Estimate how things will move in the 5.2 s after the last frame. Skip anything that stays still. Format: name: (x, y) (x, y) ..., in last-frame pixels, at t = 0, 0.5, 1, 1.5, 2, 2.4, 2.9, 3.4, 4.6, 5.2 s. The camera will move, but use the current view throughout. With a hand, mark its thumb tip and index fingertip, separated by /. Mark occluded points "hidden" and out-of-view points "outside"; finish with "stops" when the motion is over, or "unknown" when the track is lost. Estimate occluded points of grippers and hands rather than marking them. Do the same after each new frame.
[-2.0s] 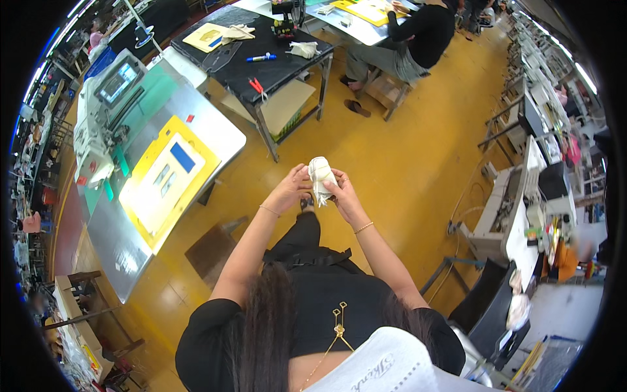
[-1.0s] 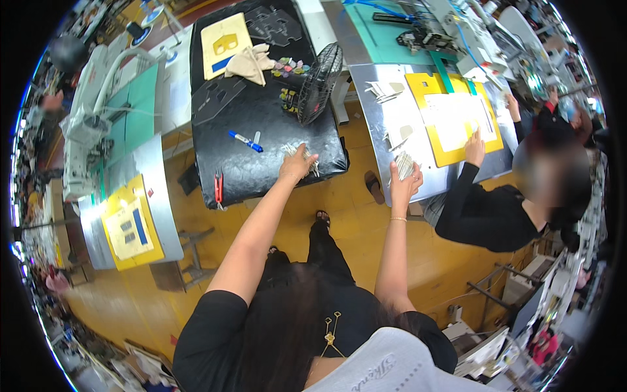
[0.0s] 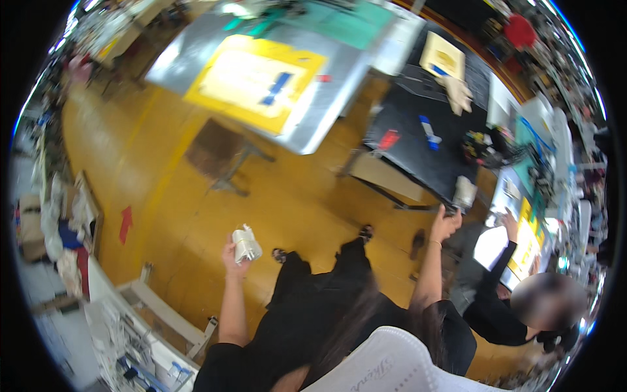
stack of cream fabric pieces: (246, 244) (115, 239) (61, 219) (53, 168) (49, 149) (48, 131) (45, 120) (43, 117) (48, 105) (48, 97)
yellow rubber band: hidden (119, 235) (67, 219) (59, 167) (53, 149) (52, 129) (51, 109) (47, 111) hidden hidden
left hand: (233, 241)/(235, 227) (120, 240)/(126, 224) (70, 224)/(73, 213) (58, 167)/(63, 165) (54, 148)/(58, 150) (52, 131)/(56, 131) (48, 120)/(52, 118) (47, 116)/(47, 120) (49, 106)/(51, 107) (48, 99)/(51, 97)
right hand: (441, 205)/(459, 210) (293, 178)/(297, 180) (76, 197)/(76, 196) (61, 163)/(59, 163) (56, 145)/(55, 144) (52, 127)/(53, 127) (51, 112)/(51, 112) (48, 115)/(47, 115) (49, 101)/(49, 102) (50, 97)/(50, 95)

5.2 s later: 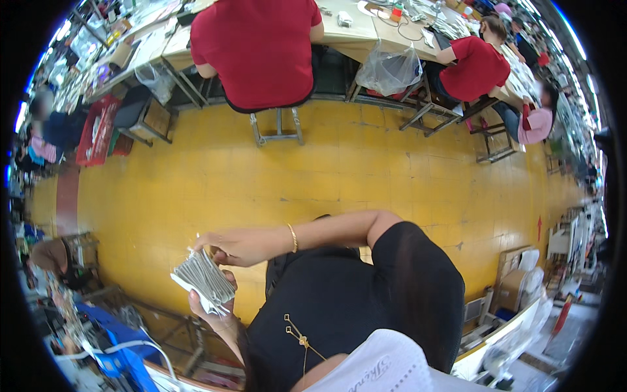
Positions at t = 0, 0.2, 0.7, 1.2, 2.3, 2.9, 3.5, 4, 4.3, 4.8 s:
stack of cream fabric pieces: (204, 279) (137, 240) (91, 170) (84, 134) (99, 79) (101, 69) (105, 61) (121, 43) (131, 41) (131, 43)
yellow rubber band: hidden hidden (104, 150) (93, 117) hidden (149, 46) stops
left hand: (189, 295)/(200, 260) (123, 246)/(136, 211) (81, 173)/(94, 155) (77, 135)/(89, 126) (97, 76)/(102, 79) (101, 72)/(103, 72) (102, 61)/(105, 63) (118, 44)/(123, 45) (129, 40)/(135, 44) (131, 37)/(137, 41)
right hand: (218, 265)/(197, 248) (164, 221)/(167, 217) (97, 150)/(103, 153) (96, 100)/(96, 108) (150, 45)/(155, 43) (97, 71)/(99, 65) (107, 62)/(108, 56) (120, 46)/(118, 40) (123, 46)/(126, 37) (176, 32)/(179, 24)

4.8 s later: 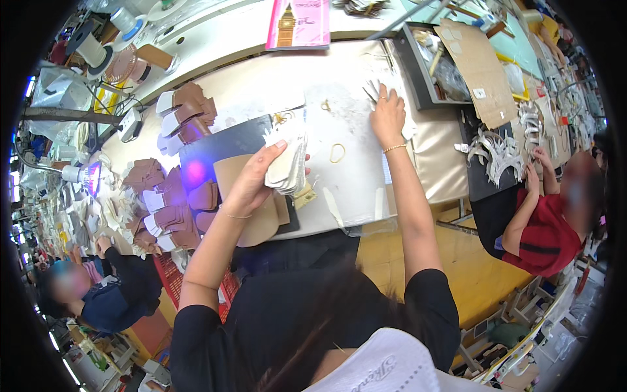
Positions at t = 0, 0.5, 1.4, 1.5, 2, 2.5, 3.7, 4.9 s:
stack of cream fabric pieces: (286, 159) (283, 168) (274, 169) (275, 168) (276, 167) (282, 171) (398, 157) (389, 160)
stack of grey fabric pieces: (388, 103) (411, 92) (395, 125) (397, 125) (381, 106) (374, 108) stops
yellow rubber band: hidden hidden (380, 127) (380, 127) (391, 98) hidden hidden hidden
left hand: (284, 144)/(299, 144) (287, 167)/(284, 138) (279, 165)/(272, 141) (280, 165)/(272, 142) (283, 165)/(274, 142) (289, 168)/(280, 144) (383, 172)/(395, 132) (249, 152)/(240, 133)
right hand: (378, 105)/(383, 85) (407, 100)/(423, 78) (387, 137)/(405, 116) (386, 138)/(403, 116) (397, 106)/(402, 97) (335, 147)/(355, 113) (409, 168)/(428, 160) (379, 169)/(405, 151)

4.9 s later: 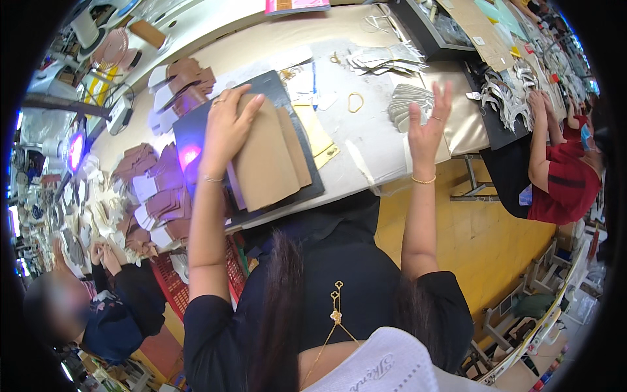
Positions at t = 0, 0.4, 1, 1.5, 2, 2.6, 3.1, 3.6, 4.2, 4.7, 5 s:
stack of grey fabric pieces: (384, 60) (384, 60) (384, 60) (384, 60) (384, 60) (379, 62) (382, 49) (262, 136) (267, 167) (271, 148) (265, 150)
yellow rubber band: hidden hidden hidden hidden hidden hidden hidden hidden (271, 137) (350, 75) (344, 75)
roll of brown sheet material: (265, 152) (266, 156) (263, 158) (245, 96) (228, 45) (236, 53) stops
left hand: (258, 100)/(245, 87) (261, 102)/(256, 91) (193, 158)/(181, 141) (231, 171)/(211, 148) (232, 175)/(210, 151) (227, 176)/(195, 153) (237, 158)/(188, 128) (274, 140)/(278, 128) (268, 190)/(285, 160) (266, 148)/(280, 141) (269, 154)/(279, 142)
right hand: (407, 105)/(429, 83) (338, 126)/(334, 116) (291, 195)/(286, 140) (290, 117)/(282, 71) (260, 52)/(250, 22) (392, 65)/(372, 43) (392, 63)/(387, 41) (269, 130)/(269, 94) (305, 104)/(308, 114) (340, 84)/(341, 72) (278, 136)/(271, 111)

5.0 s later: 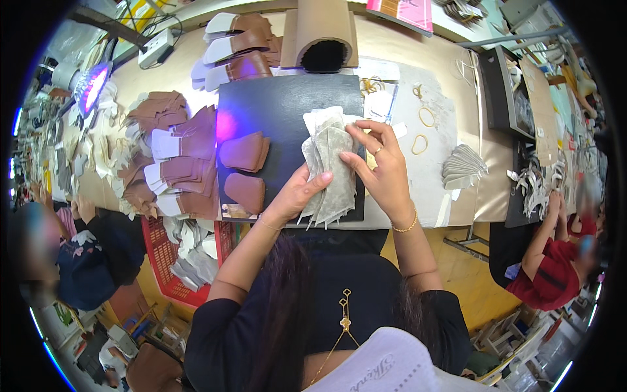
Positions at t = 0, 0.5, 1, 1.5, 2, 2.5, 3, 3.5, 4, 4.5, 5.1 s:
stack of grey fabric pieces: (329, 167) (317, 163) (289, 158) (305, 159) (234, 148) (288, 157) (274, 156) (286, 150) (248, 150) (283, 158) (211, 154)
single grey and white fabric piece: hidden (371, 208) (336, 152) (336, 152) (336, 152) (336, 152) (336, 152) hidden hidden hidden hidden
single grey and white fabric piece: hidden hidden hidden (334, 174) (326, 174) (318, 168) (308, 160) (308, 160) (308, 160) hidden hidden
single grey and white fabric piece: hidden hidden hidden hidden hidden (312, 168) (362, 182) (350, 167) (337, 151) hidden hidden
left hand: (329, 170)/(335, 154) (322, 165)/(333, 151) (300, 176)/(299, 151) (313, 178)/(312, 150) (244, 161)/(243, 139) (297, 175)/(293, 143) (285, 169)/(281, 144) (302, 175)/(300, 144) (255, 159)/(253, 135) (297, 180)/(296, 149) (215, 163)/(214, 140)
right hand: (346, 156)/(350, 128) (368, 169)/(376, 158) (328, 139)/(341, 103) (335, 178)/(349, 168) (325, 137)/(342, 108) (316, 163)/(312, 151) (347, 139)/(348, 115) (311, 158)/(315, 139) (380, 132)/(391, 122) (301, 164)/(291, 129) (346, 160)/(356, 140)

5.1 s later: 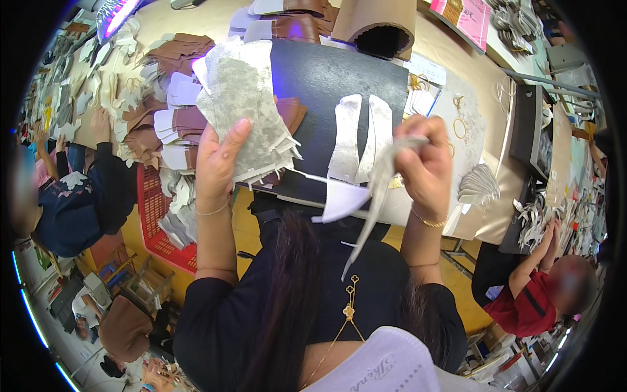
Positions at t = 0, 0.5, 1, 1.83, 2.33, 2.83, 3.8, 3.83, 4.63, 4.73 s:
stack of grey fabric pieces: (245, 110) (246, 106) (317, 116) (337, 127) (333, 126) (313, 122) (323, 160) (323, 155) (326, 142) (316, 143)
single grey and white fabric piece: (378, 191) (355, 155) hidden hidden hidden hidden hidden hidden hidden hidden
left hand: (246, 121)/(246, 96) (233, 122)/(242, 100) (301, 138)/(317, 118) (323, 147)/(336, 128) (328, 149)/(338, 129) (289, 119)/(303, 103) (315, 143)/(331, 128) (312, 138)/(328, 125) (315, 136)/(328, 117) (306, 128)/(317, 107)
right hand: (398, 153)/(411, 136) (356, 118)/(366, 103) (338, 144)/(347, 123) (366, 116)/(384, 83) (381, 140)/(395, 112) (449, 210)/(450, 201) (361, 184)/(373, 169) (374, 197)/(390, 185) (383, 153)/(401, 149) (429, 189)/(449, 182)

